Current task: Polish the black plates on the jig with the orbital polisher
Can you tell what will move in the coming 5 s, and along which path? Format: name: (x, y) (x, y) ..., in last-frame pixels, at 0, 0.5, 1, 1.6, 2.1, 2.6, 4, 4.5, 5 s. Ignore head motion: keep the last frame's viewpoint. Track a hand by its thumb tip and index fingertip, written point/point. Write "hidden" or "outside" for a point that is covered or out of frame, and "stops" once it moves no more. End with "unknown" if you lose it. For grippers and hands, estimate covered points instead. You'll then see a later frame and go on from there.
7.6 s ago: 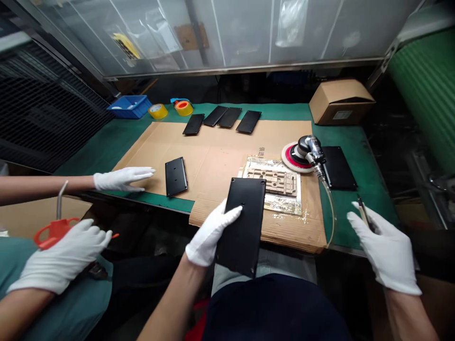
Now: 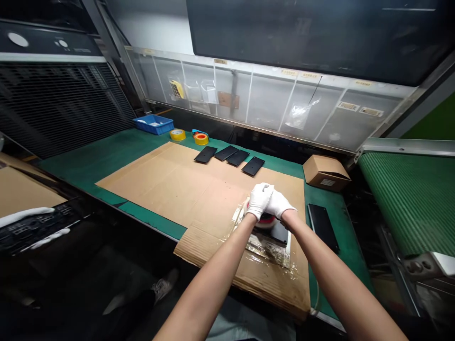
orbital polisher with red pad: (264, 217) (287, 222) (283, 223) (283, 224) (271, 215) (256, 217) (251, 229) (237, 226) (264, 234)
left hand: (271, 187)/(273, 189) (300, 197)/(301, 199) (307, 203)/(307, 206) (305, 203)/(306, 206) (279, 185)/(279, 190) (259, 186)/(261, 190) unknown

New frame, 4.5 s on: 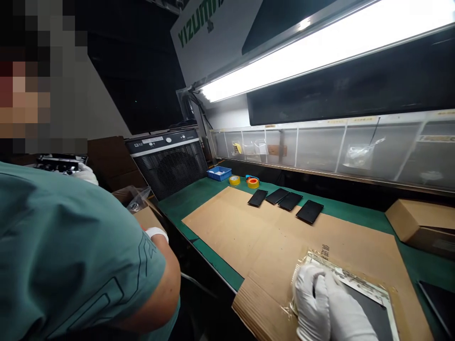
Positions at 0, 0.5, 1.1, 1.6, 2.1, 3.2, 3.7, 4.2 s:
orbital polisher with red pad: (304, 282) (345, 306) (358, 316) (342, 304) (338, 301) (327, 294) (316, 289) (341, 299)
left hand: (315, 274)/(327, 277) (385, 312)/(391, 304) (401, 312)/(404, 305) (373, 292)/(376, 286) (370, 288)/(374, 286) (356, 275)/(361, 273) (336, 267)/(343, 266) unknown
right hand: (329, 287)/(321, 283) (385, 328)/(377, 308) (405, 339)/(397, 323) (378, 315)/(371, 300) (374, 316)/(364, 295) (357, 301)/(353, 283) (332, 292)/(327, 272) (333, 278)/(333, 261)

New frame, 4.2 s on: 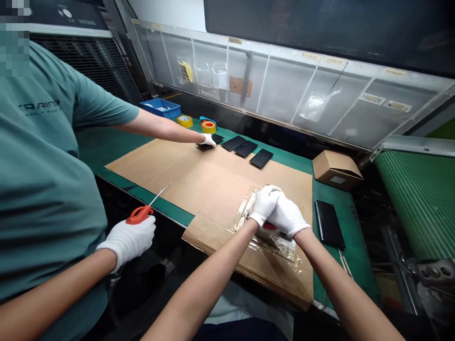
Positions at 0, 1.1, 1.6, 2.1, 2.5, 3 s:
orbital polisher with red pad: (269, 223) (261, 227) (256, 228) (276, 235) (289, 224) (295, 236)
right hand: (267, 210)/(269, 198) (261, 212)/(260, 199) (257, 216)/(255, 199) (276, 221)/(275, 204) (290, 212)/(292, 199) (296, 221)/(298, 206)

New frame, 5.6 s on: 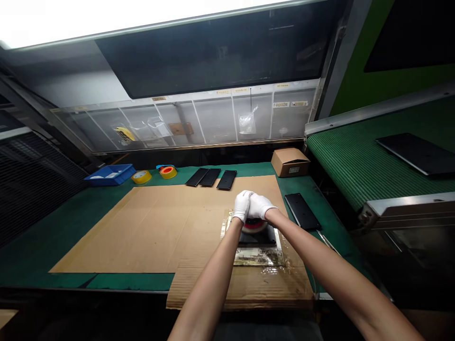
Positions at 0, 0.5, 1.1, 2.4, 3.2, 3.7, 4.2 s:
orbital polisher with red pad: hidden (251, 230) (242, 226) (274, 246) (246, 230) (245, 233) (243, 235)

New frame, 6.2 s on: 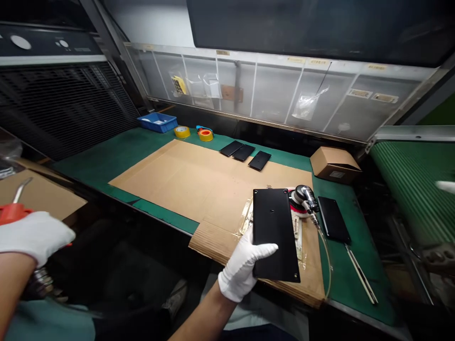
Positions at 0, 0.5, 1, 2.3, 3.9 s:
black rectangular plate: (274, 234) (180, 191) (179, 197) stops
black rectangular plate: hidden hidden (266, 246) (276, 266) (266, 216)
slim metal scraping tool: (361, 274) (361, 274) (361, 274) (302, 274) (341, 253)
left hand: (279, 248)/(275, 218) (185, 191)/(175, 187) (281, 261)/(286, 244) (300, 305)/(286, 260) (277, 233)/(277, 219)

